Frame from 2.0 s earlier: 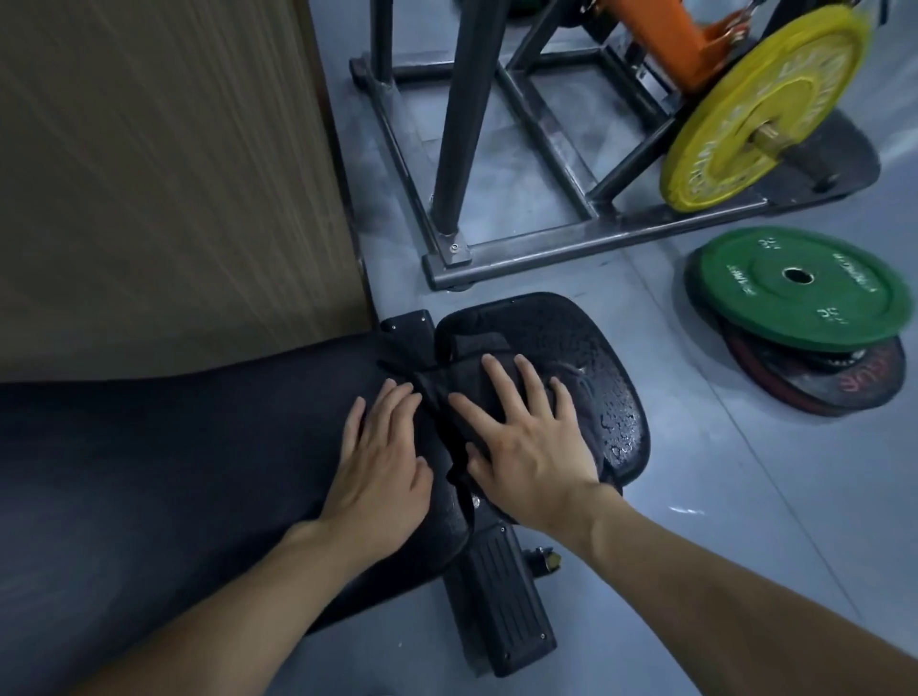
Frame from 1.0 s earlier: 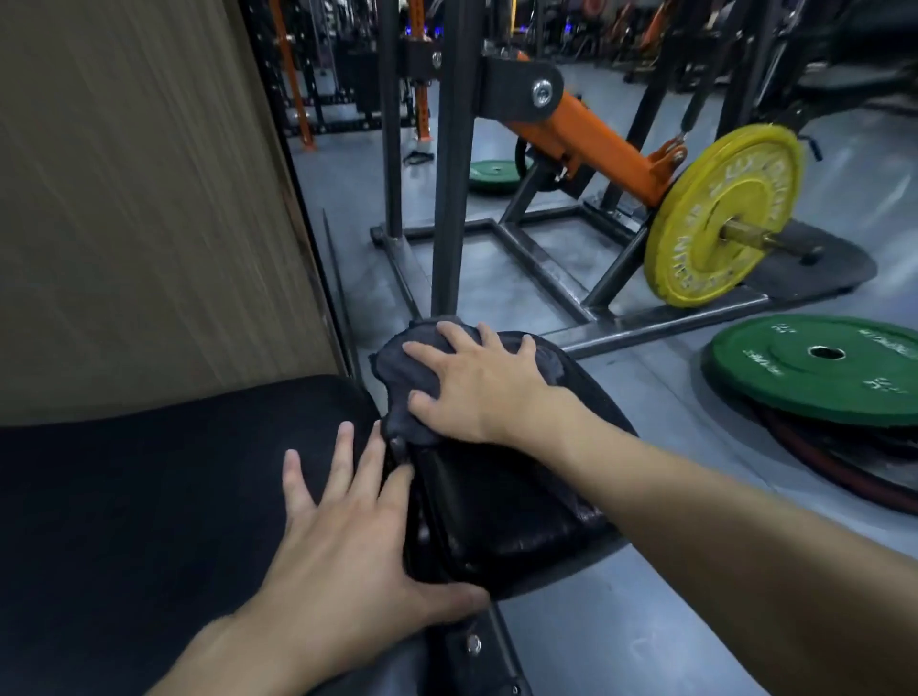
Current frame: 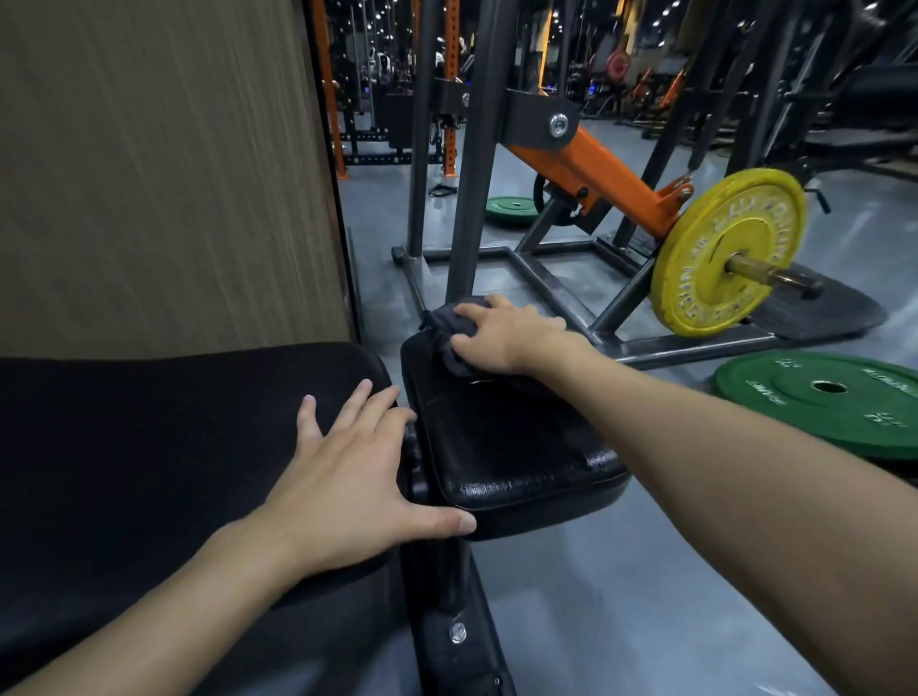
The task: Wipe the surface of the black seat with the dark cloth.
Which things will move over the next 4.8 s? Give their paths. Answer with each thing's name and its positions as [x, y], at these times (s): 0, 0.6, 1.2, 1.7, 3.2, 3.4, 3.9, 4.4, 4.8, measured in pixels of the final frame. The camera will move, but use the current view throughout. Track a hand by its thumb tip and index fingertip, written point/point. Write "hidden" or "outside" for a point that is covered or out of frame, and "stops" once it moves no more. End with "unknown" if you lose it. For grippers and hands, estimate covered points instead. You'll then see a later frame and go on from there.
dark gray cloth: [466, 339] [531, 383] [464, 352] [463, 419] [583, 380] [549, 354] [436, 347] [456, 339] [500, 395]
left hand: [479, 522]/[420, 403] [479, 520]/[427, 409] [480, 522]/[400, 395] [474, 523]/[400, 371] [472, 424]/[421, 360] [476, 422]/[420, 356] [473, 463]/[399, 361] [445, 456]/[351, 375] [367, 408]/[360, 384]
right hand: [452, 338]/[454, 309] [515, 386]/[507, 342] [453, 365]/[445, 329] [462, 429]/[445, 376] [568, 374]/[581, 334] [542, 344]/[552, 316] [398, 338]/[402, 336] [389, 376]/[393, 379] [422, 471]/[421, 465]

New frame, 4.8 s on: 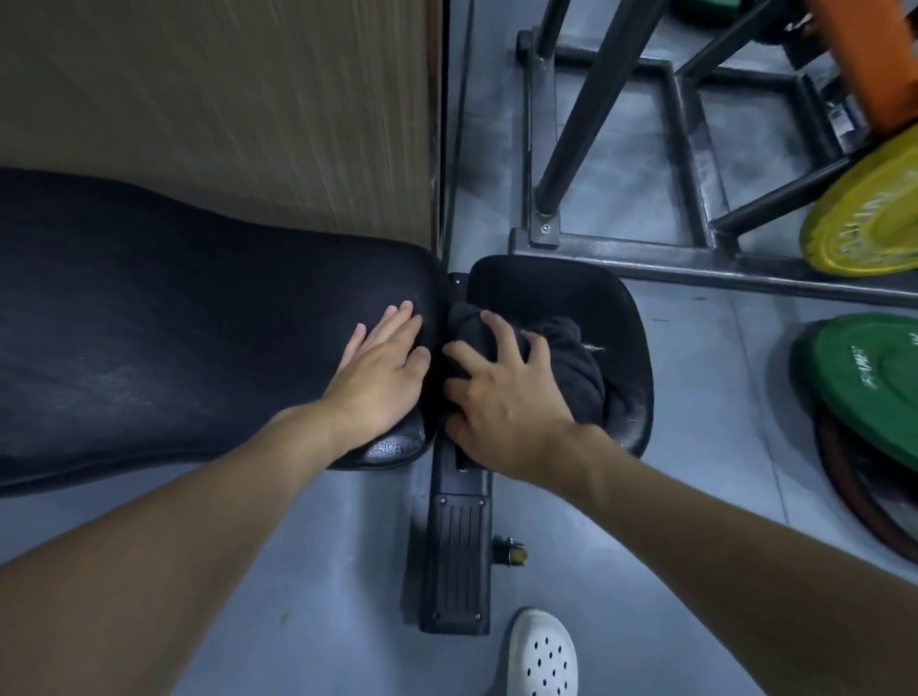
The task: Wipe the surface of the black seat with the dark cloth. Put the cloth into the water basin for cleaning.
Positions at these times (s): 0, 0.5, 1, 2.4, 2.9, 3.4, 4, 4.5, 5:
dark gray cloth: [538, 366] [556, 383] [575, 353] [329, 327] [3, 312] outside outside outside outside
left hand: [419, 346]/[420, 310] [417, 369]/[432, 318] [491, 447]/[462, 328] [145, 383]/[143, 325] outside outside outside outside outside
right hand: [448, 417]/[453, 399] [524, 416]/[503, 376] [520, 386]/[510, 329] [273, 338]/[304, 279] outside outside outside outside outside

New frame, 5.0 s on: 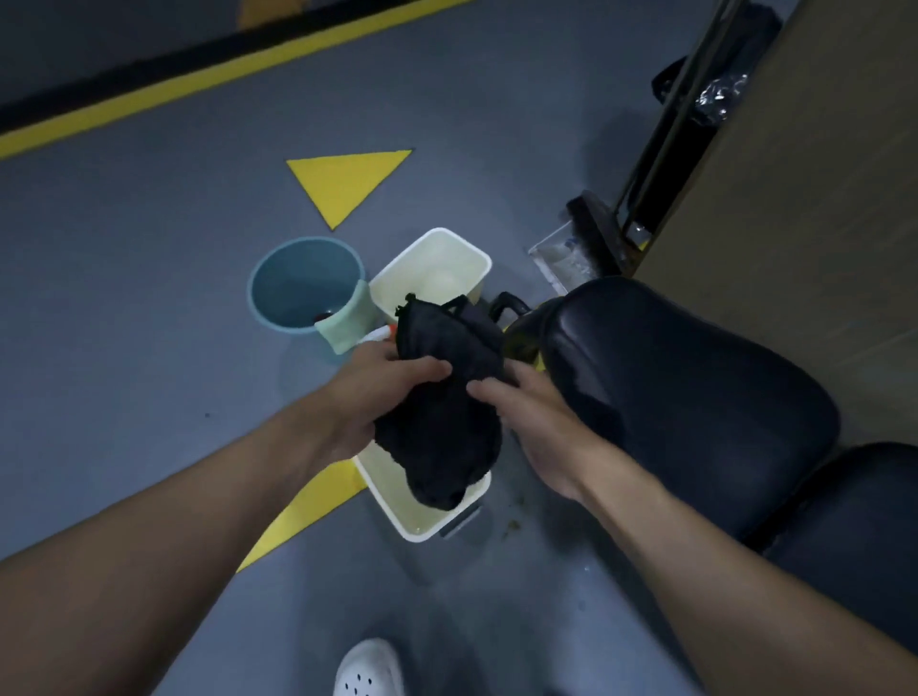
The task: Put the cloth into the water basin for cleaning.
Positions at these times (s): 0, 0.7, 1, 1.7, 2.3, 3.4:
dark gray cloth: [442, 399] [468, 494] [479, 473] [471, 493] [472, 496] [476, 500]
small pale pink cloth: [462, 380] [439, 449] [431, 472] [436, 489] [443, 491] [409, 536]
left hand: [449, 369]/[446, 364] [442, 472]/[442, 475] [432, 455]/[443, 452] [422, 475]/[443, 465] [429, 478]/[450, 468] [400, 529]/[411, 514]
right hand: [459, 389]/[466, 365] [474, 476]/[478, 450] [491, 455]/[502, 439] [477, 475]/[495, 466] [487, 469]/[510, 445] [428, 520]/[426, 522]

